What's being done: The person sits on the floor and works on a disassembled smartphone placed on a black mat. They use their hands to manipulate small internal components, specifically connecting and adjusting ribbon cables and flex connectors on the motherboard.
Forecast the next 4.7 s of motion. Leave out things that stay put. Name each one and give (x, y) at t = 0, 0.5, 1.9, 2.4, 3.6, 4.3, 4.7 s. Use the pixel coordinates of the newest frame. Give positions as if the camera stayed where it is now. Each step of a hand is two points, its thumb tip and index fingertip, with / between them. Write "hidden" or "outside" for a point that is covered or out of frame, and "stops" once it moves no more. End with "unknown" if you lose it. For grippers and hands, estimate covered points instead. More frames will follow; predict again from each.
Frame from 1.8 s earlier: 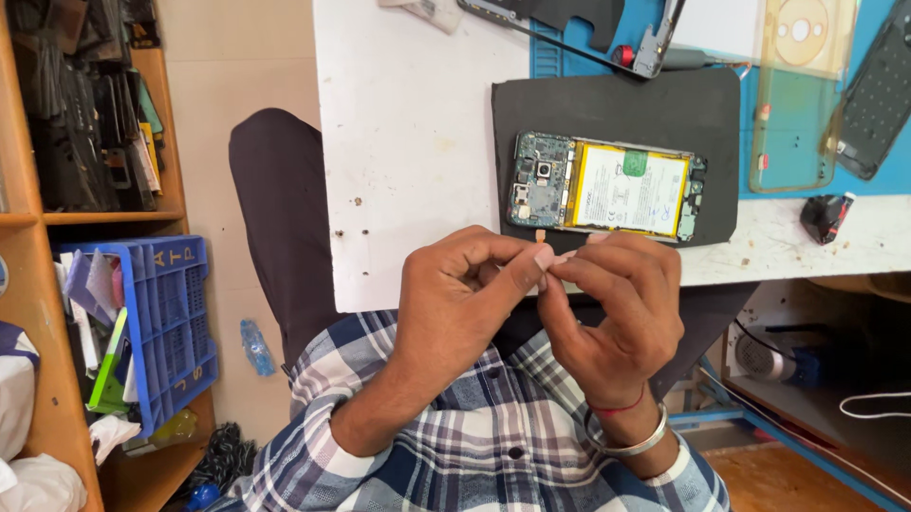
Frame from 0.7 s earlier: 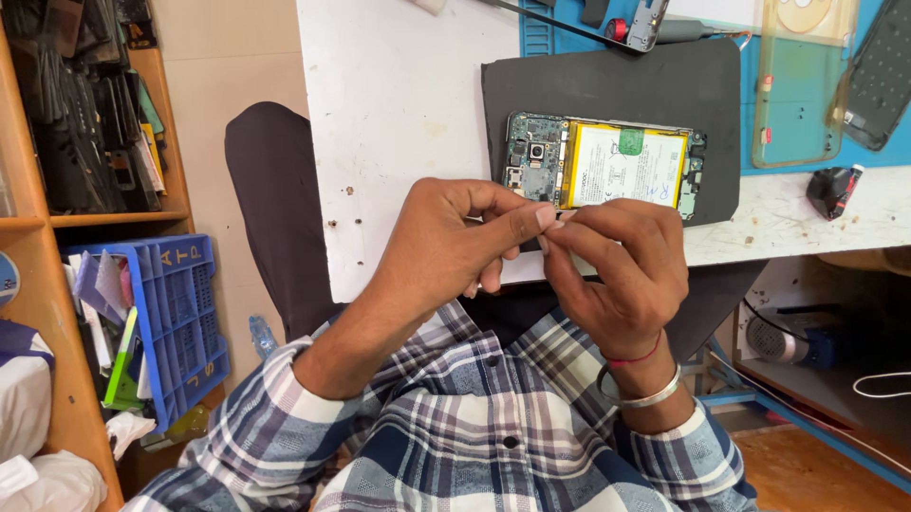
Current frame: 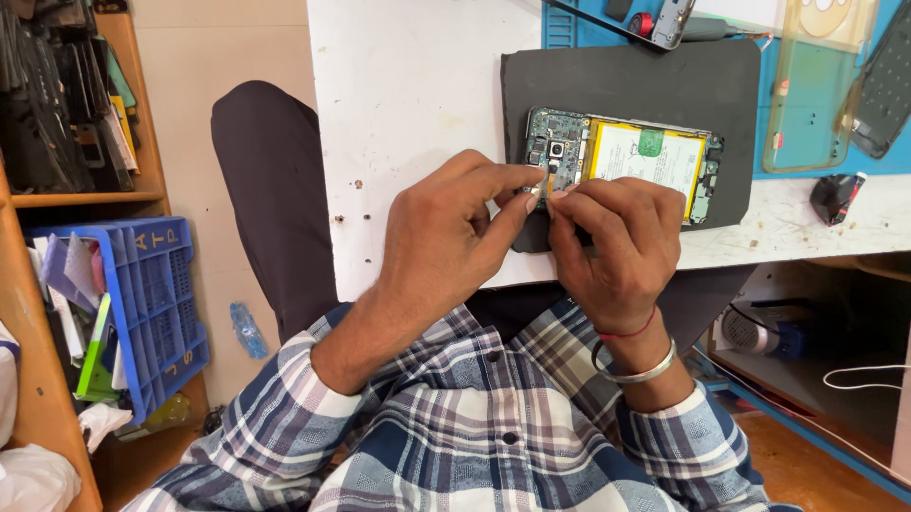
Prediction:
left hand: (532, 202)/(538, 174) (526, 214)/(542, 187) (529, 220)/(546, 182) (532, 225)/(538, 185) (530, 217)/(544, 202) (550, 234)/(543, 206) (548, 232)/(537, 214)
right hand: (555, 203)/(563, 195) (558, 199)/(564, 194) (567, 214)/(557, 202) (573, 173)/(578, 160) (560, 168)/(567, 164) (592, 220)/(654, 105) (591, 223)/(678, 98)

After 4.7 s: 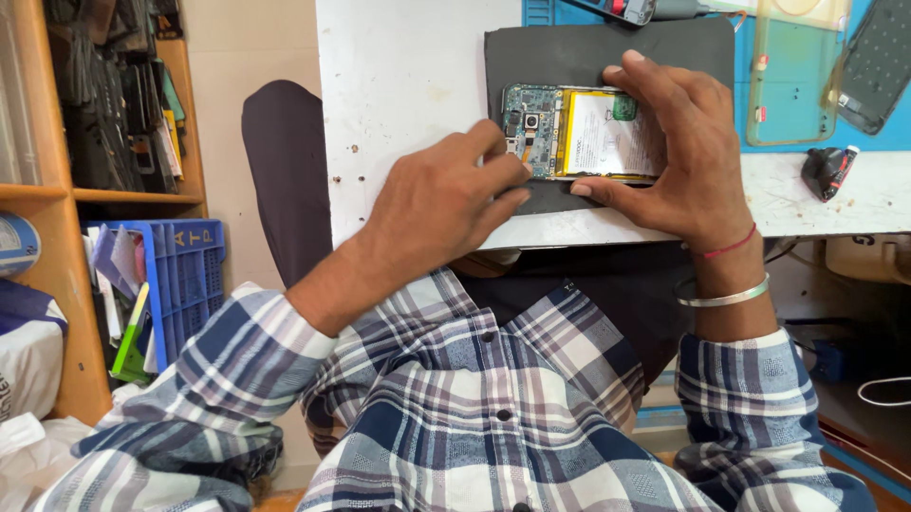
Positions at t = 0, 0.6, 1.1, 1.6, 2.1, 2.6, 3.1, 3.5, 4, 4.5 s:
opened smartphone with yellow-edged battery: (592, 135) (594, 137) (594, 134) (593, 134) (597, 129) (601, 128) (602, 128) (603, 128) (605, 128) (618, 126)
small camera module with orange flex: (527, 151) (528, 150) (527, 149) (526, 147) (525, 140) (529, 129) (533, 134) stops
left hand: (525, 195)/(514, 178) (517, 190)/(524, 167) (514, 191)/(526, 168) (517, 194)/(526, 164) (515, 177)/(522, 155) (516, 176)/(523, 136) (521, 174)/(525, 147) (524, 177)/(530, 148) (533, 189)/(530, 143) (546, 194)/(530, 146)
right hand: (569, 190)/(635, 60) (568, 193)/(644, 54) (567, 192)/(648, 56) (564, 192)/(644, 56) (565, 187)/(655, 52) (566, 187)/(668, 47) (565, 189)/(667, 49) (567, 190)/(669, 48) (567, 185)/(675, 48) (574, 185)/(688, 41)

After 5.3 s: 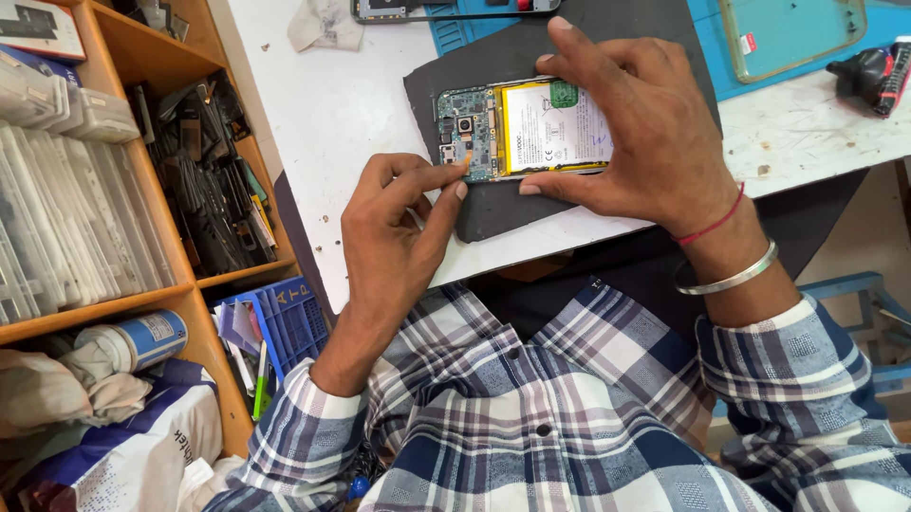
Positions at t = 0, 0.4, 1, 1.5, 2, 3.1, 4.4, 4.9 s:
left hand: (460, 190)/(459, 167) (453, 167)/(427, 132) (464, 170)/(431, 127) (464, 169)/(429, 126) (458, 173)/(428, 127) (454, 173)/(425, 131) (454, 174)/(423, 134) (470, 170)/(435, 134)
right hand: (522, 196)/(566, 21) (525, 200)/(560, 21) (524, 199)/(564, 20) (526, 197)/(563, 22) (519, 199)/(554, 26) (520, 199)/(550, 30) (507, 201)/(531, 32) (536, 191)/(572, 23)

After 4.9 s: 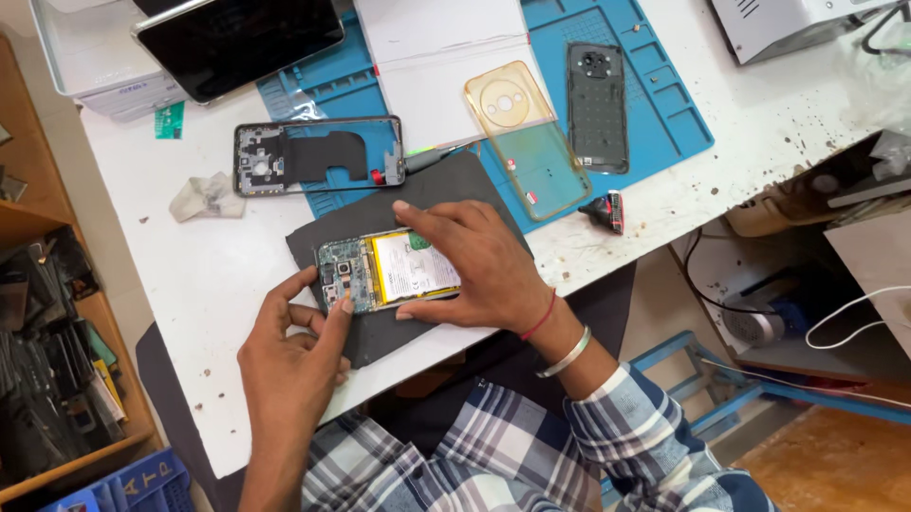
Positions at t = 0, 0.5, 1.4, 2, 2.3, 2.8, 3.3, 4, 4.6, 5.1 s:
small camera module with orange flex: (347, 289) (341, 295) (336, 297) (330, 299) (329, 292) stops
long thin flex cable: hidden hidden (476, 146) (497, 147) (462, 218) (391, 321) (381, 322) (382, 311) (374, 340) (363, 317)
left hand: (347, 304)/(313, 277) (344, 308)/(309, 274) (335, 309)/(309, 280) (329, 309)/(304, 281) (306, 310)/(295, 284) (383, 355)/(377, 336) (345, 345)/(340, 323) (352, 336)/(335, 313) (351, 344)/(344, 323) (354, 343)/(331, 316)
right hand: (402, 315)/(404, 201) (395, 321)/(382, 215) (472, 152)/(480, 148) (506, 132)/(511, 140) (482, 195)/(476, 203) (425, 295)/(412, 296) (421, 316)/(414, 297) (426, 310)/(415, 270) (406, 316)/(399, 280) (387, 339)/(382, 308)

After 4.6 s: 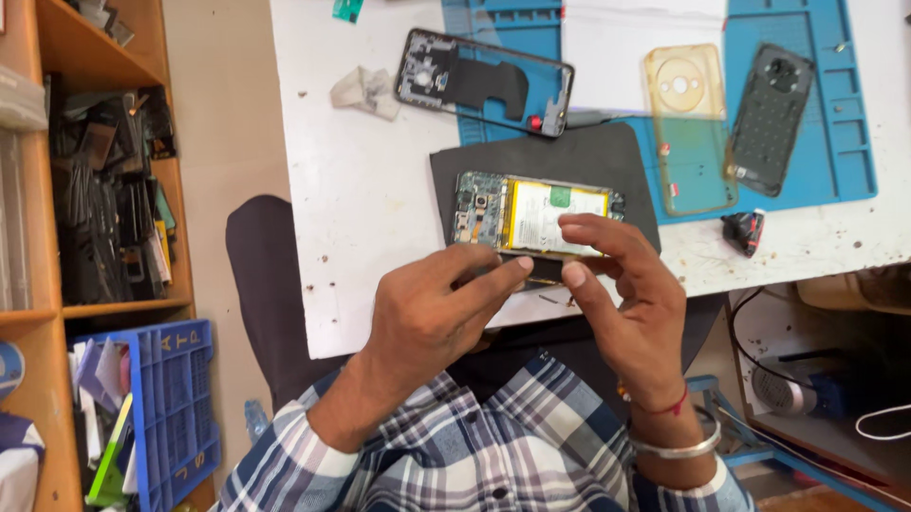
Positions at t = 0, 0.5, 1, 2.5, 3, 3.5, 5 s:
long thin flex cable: (545, 284) (522, 259) (507, 244) (510, 246) (525, 245) stops
left hand: (513, 282)/(525, 259) (510, 282)/(511, 248) (479, 247)/(480, 228) (488, 254)/(485, 241) (486, 257)/(491, 240) (503, 263)/(501, 243) (503, 261)/(497, 240)
right hand: (566, 272)/(568, 234) (528, 288)/(532, 256) (534, 242)/(524, 231) (511, 235)/(525, 186) (537, 257)/(545, 207) (540, 231)/(538, 215) (542, 231)/(554, 209)

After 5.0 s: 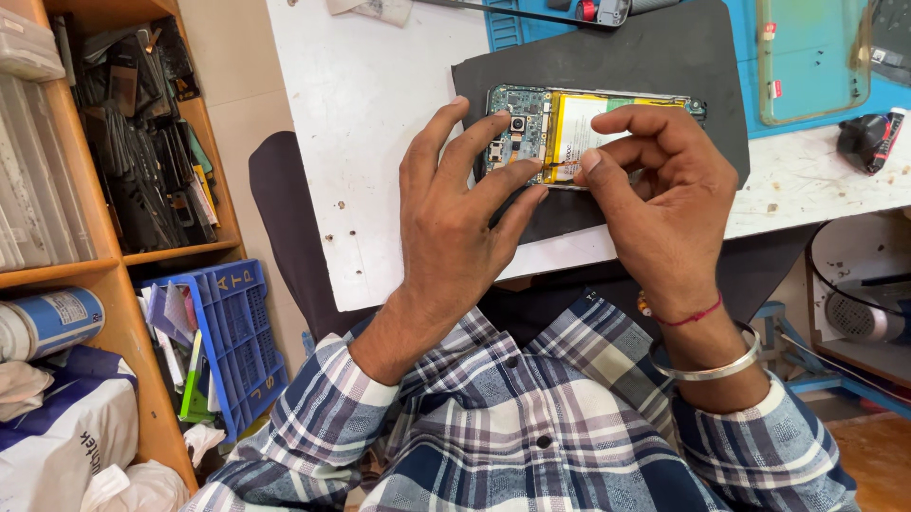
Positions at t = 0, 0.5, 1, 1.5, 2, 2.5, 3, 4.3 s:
long thin flex cable: (561, 166) (564, 167) (569, 174) (575, 168) (580, 176) (577, 170) stops
left hand: (540, 193)/(532, 168) (542, 192)/(536, 168) (535, 186)/(533, 173) (537, 187)/(536, 164) (534, 190)/(535, 165) (509, 219)/(506, 199) (519, 220)/(515, 198) (687, 496)/(745, 428)
right hand: (588, 154)/(605, 124) (585, 156)/(602, 117) (590, 186)/(621, 109) (615, 184)/(664, 106) (616, 214)/(643, 167) (585, 196)/(584, 181) (605, 190)/(600, 159) (602, 209)/(649, 160)

